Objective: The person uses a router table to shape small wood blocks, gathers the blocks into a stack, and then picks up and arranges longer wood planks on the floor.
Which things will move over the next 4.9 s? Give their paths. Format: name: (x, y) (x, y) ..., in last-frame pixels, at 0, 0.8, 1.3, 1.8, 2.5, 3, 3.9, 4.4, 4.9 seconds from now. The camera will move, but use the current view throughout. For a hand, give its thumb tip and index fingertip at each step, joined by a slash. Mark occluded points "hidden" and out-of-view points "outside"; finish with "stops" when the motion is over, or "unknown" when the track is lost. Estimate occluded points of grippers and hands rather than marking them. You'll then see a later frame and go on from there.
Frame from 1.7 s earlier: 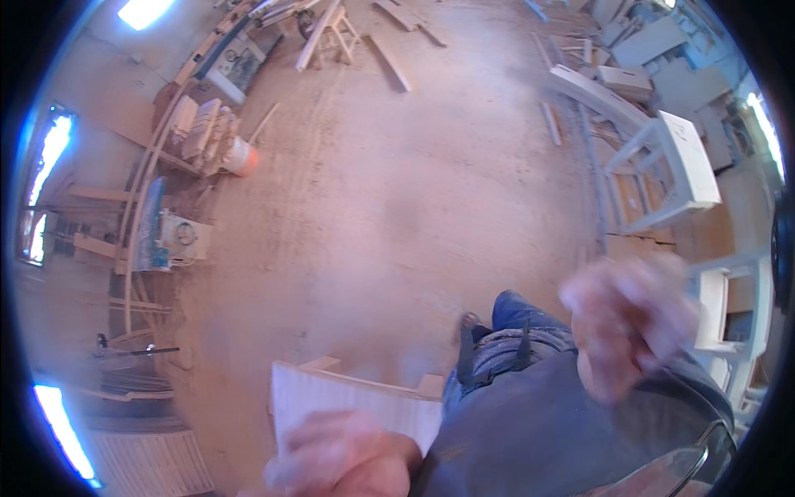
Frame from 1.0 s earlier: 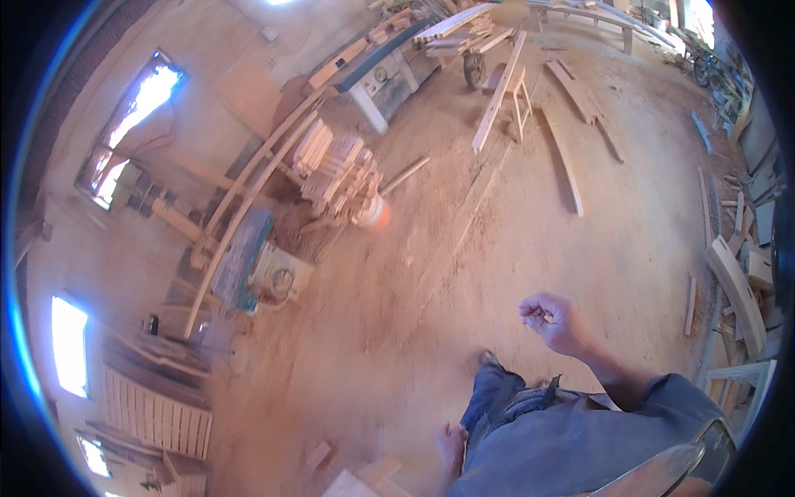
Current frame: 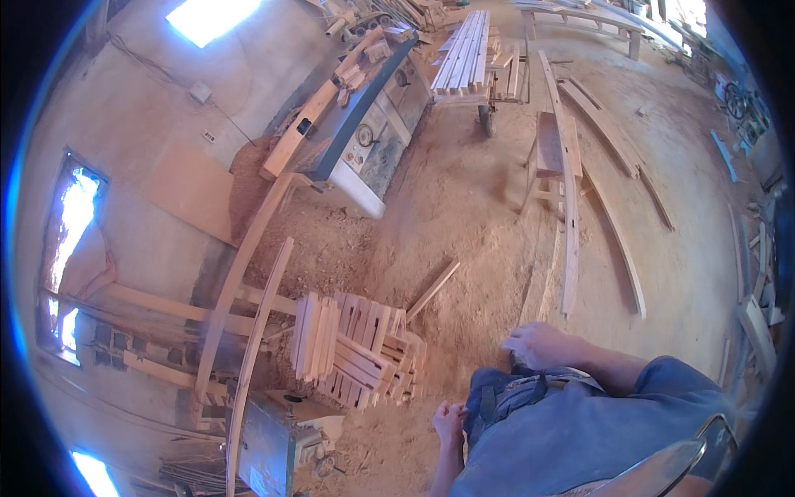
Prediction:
short wood block with tenons: hidden (344, 97) (344, 97) (344, 97) (344, 99) (331, 109) (320, 119) (317, 123) (314, 126)
left hand: (454, 403)/(454, 404) (388, 171)/(385, 175) (359, 118)/(363, 120) (346, 107)/(351, 109) (347, 103)/(345, 109) (333, 108)/(334, 111) (324, 123)/(324, 126) (320, 127)/(321, 131) (317, 130)/(318, 133)
right hand: (521, 357)/(513, 350) (436, 155)/(431, 153) (396, 99)/(393, 98) (365, 84)/(362, 84) (356, 91)/(345, 94) (337, 100)/(333, 101) (329, 103)/(326, 111) (325, 107)/(324, 115) (323, 112)/(322, 119)

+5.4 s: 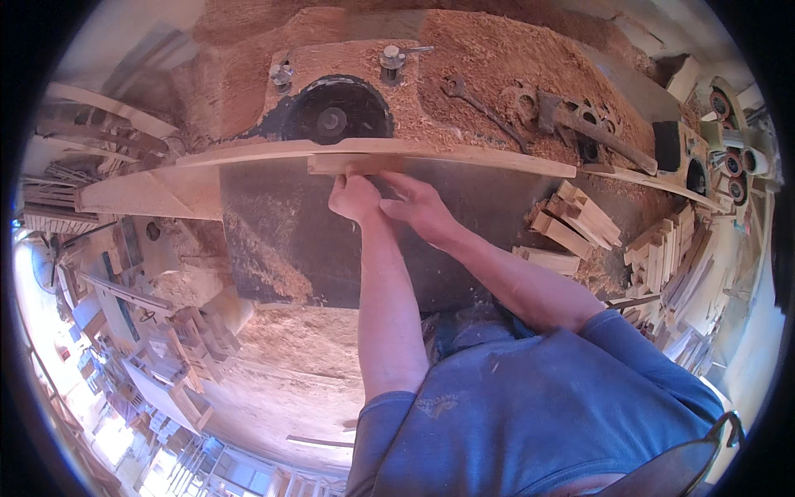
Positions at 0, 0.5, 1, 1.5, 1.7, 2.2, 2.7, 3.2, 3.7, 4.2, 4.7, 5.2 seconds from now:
short wood block with tenons: (355, 164) (333, 164) (279, 178) (415, 270) (508, 278) (607, 281) (608, 261) (674, 244) (671, 260) stops
short wood block with tenons: (547, 260) (547, 260) (547, 260) (547, 260) (547, 260) (551, 256) (533, 268) (512, 269) (559, 258) (540, 267) (504, 261) (484, 257)
left hand: (350, 166)/(352, 162) (326, 169)/(329, 164) (286, 186)/(296, 189) (420, 285)/(404, 258) (506, 302)/(497, 267) (530, 266)/(543, 241) (532, 276)/(525, 252) (507, 266)/(505, 248) (554, 271)/(546, 236) (545, 292)/(523, 252) (510, 281)/(486, 247) (496, 277)/(465, 245)
right hand: (383, 206)/(382, 174) (351, 208)/(357, 173) (272, 220)/(279, 198) (435, 304)/(431, 268) (523, 303)/(529, 264) (600, 299)/(611, 279) (602, 280)/(616, 258) (668, 267)/(685, 253) (579, 289)/(589, 250) (561, 290)/(532, 256) (539, 277)/(501, 256) (508, 260)/(486, 226)

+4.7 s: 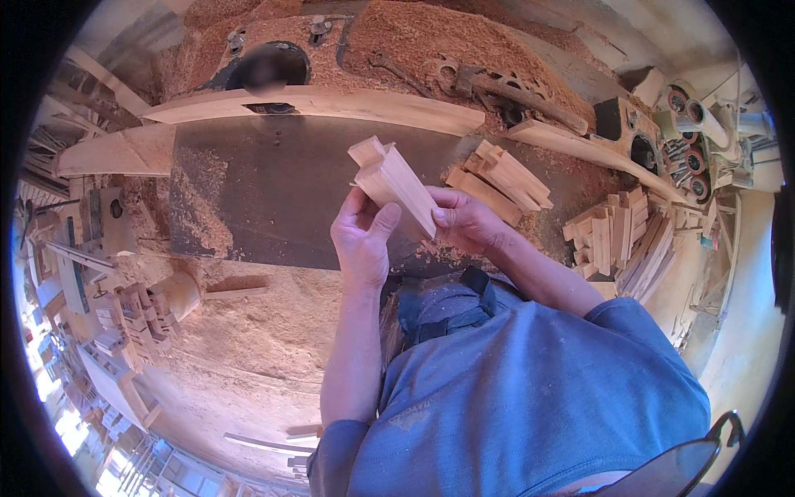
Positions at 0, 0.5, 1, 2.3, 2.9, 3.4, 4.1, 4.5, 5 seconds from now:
short wood block with tenons: (395, 186) (378, 186) (366, 182) (336, 127) (313, 121) (298, 120) (272, 121) (246, 121) (209, 144)
left hand: (400, 204)/(379, 174) (386, 201)/(358, 173) (345, 196)/(338, 165) (334, 131)/(343, 138) (311, 132)/(321, 135) (294, 130)/(304, 134) (270, 135)/(278, 135) (242, 133)/(249, 134) (206, 142)/(209, 144)
right hand: (440, 210)/(404, 197) (411, 201)/(390, 169) (413, 189)/(409, 146) (383, 164)/(377, 133) (344, 166)/(343, 132) (316, 164)/(320, 133) (284, 161)/(289, 134) (253, 158)/(258, 130) (226, 188)/(221, 165)

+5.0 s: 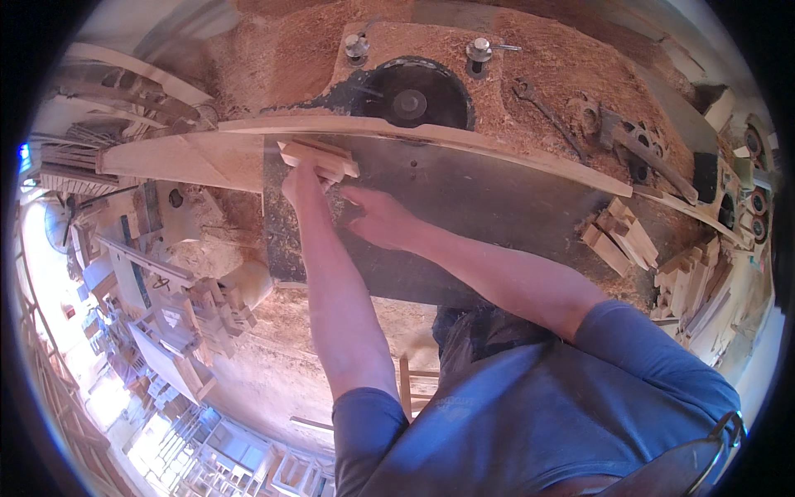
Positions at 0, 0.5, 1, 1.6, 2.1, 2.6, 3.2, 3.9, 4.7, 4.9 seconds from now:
short wood block with tenons: (318, 159) (464, 198) (507, 175) (465, 159) (445, 154) (414, 150) (330, 142) (505, 234) (690, 286) (688, 291)
left hand: (314, 156)/(315, 156) (451, 224)/(445, 197) (506, 196)/(499, 189) (460, 155)/(459, 154) (437, 150)/(438, 149) (403, 151)/(408, 150) (322, 147)/(333, 147) (508, 257)/(485, 217) (608, 284)/(595, 254) (598, 274)/(582, 249)
right hand: (355, 221)/(343, 190) (495, 221)/(493, 201) (551, 205)/(547, 189) (508, 212)/(499, 170) (481, 205)/(469, 165) (445, 201)/(435, 161) (347, 187)/(346, 151) (536, 288)/(539, 228) (680, 302)/(700, 291) (646, 283)/(669, 264)

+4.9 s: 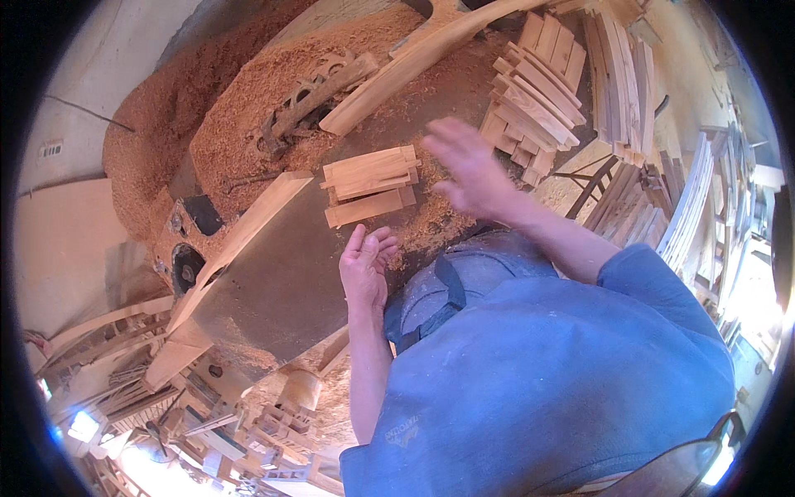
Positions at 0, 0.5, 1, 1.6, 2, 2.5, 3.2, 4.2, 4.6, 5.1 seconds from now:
short wood block with tenons: (371, 174) (352, 207) (338, 232) (313, 255) (293, 258) (276, 245) (251, 250) (232, 270) (227, 275) (220, 285)
left hand: (372, 236)/(361, 223) (352, 227)/(339, 201) (335, 240)/(313, 223) (305, 274)/(286, 253) (290, 279)/(271, 260) (283, 252)/(286, 245) (250, 245)/(265, 242) (232, 269)/(242, 265) (226, 275)/(235, 271) (220, 284)/(229, 280)
right hand: (448, 179)/(434, 138) (389, 211)/(371, 185) (370, 234)/(358, 232) (340, 245)/(333, 260) (315, 257)/(304, 254) (294, 242)/(280, 223) (281, 261)/(264, 241) (248, 292)/(241, 273) (240, 302)/(236, 277) (232, 310)/(227, 288)

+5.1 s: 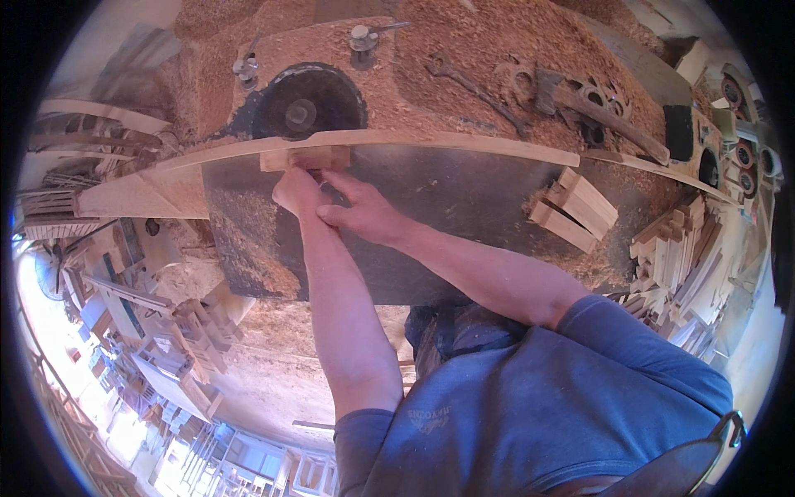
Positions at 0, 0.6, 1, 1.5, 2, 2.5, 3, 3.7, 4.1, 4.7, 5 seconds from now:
short wood block with tenons: (306, 159) (255, 182) (383, 244) (452, 165) (396, 153) (373, 154) (352, 153) (314, 157) (257, 166) (382, 223) (590, 234)
left hand: (296, 154)/(307, 157) (257, 178)/(263, 187) (385, 258)/(373, 238) (449, 158)/(448, 159) (388, 147)/(389, 147) (364, 150)/(363, 149) (341, 154)/(343, 150) (302, 157)/(310, 157) (248, 168)/(259, 169) (387, 239)/(364, 213) (554, 257)/(538, 212)
right hand: (320, 210)/(319, 172) (270, 247)/(264, 214) (401, 251)/(386, 227) (488, 190)/(489, 164) (441, 206)/(434, 164) (410, 209)/(405, 166) (380, 210)/(378, 168) (335, 210)/(333, 170) (265, 219)/(262, 182) (412, 265)/(395, 214) (582, 269)/(599, 234)

